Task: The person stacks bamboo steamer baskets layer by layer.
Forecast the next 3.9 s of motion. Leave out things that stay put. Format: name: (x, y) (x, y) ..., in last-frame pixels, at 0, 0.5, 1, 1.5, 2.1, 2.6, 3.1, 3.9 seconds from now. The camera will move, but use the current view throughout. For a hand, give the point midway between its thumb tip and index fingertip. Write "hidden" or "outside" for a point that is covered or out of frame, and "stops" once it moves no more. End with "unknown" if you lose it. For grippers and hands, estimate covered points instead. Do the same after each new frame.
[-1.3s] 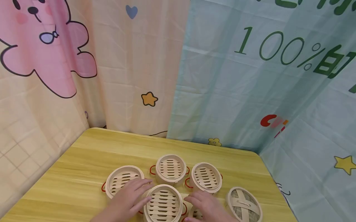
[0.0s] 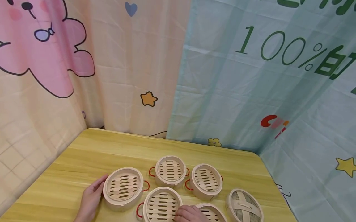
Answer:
bamboo steamer basket with red handles: (162, 208) (163, 208) (163, 208) (164, 207) (166, 203) (151, 175) (129, 169) (122, 180)
left hand: (102, 180) (102, 183) (102, 184) (102, 184) (103, 183) (102, 184) (102, 183) (100, 187)
right hand: outside outside outside outside (178, 220) (165, 188) (144, 177) (135, 185)

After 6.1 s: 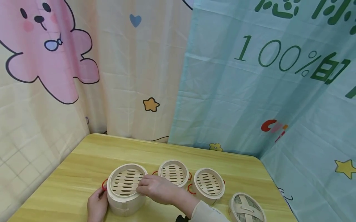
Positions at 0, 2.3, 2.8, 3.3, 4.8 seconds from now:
bamboo steamer basket with red handles: (210, 220) (210, 220) (210, 220) hidden (140, 169)
left hand: (104, 190) (108, 173) stops

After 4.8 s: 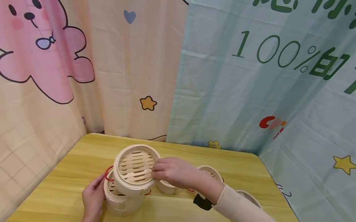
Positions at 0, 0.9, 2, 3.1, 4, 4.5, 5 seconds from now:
bamboo steamer basket with red handles: (137, 170) (123, 174) (122, 175) (122, 174) (122, 179) stops
bamboo steamer basket with red handles: (168, 187) (168, 187) (168, 187) (168, 187) (168, 187) (168, 187) (171, 174)
left hand: (105, 175) (104, 177) (101, 180) (102, 177) (94, 169) (100, 166) (101, 166)
right hand: (152, 178) (139, 182) (135, 186) (131, 188) (143, 175) (176, 180) (181, 186)

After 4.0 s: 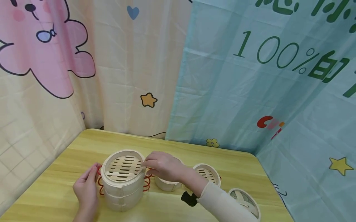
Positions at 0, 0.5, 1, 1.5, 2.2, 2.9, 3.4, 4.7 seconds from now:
bamboo steamer basket with red handles: (167, 181) (167, 181) (172, 172) (171, 173) (169, 159) (141, 143) (124, 159) (124, 160)
left hand: (94, 165) (100, 161) (101, 162) (101, 163) (101, 162) (102, 162) (102, 165) (102, 165)
right hand: (143, 172) (175, 177) (180, 183) (178, 182) (176, 168) (152, 152) (138, 165) (135, 170)

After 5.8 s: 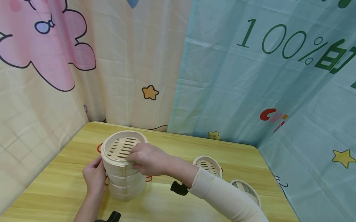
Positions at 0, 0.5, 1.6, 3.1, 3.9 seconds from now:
bamboo steamer basket with red handles: (207, 168) (207, 168) (207, 168) (206, 171) (184, 137)
left hand: (103, 154) (104, 154) (96, 138) (101, 141) (101, 141)
right hand: (129, 166) (128, 166) (213, 176) (214, 182) (192, 147)

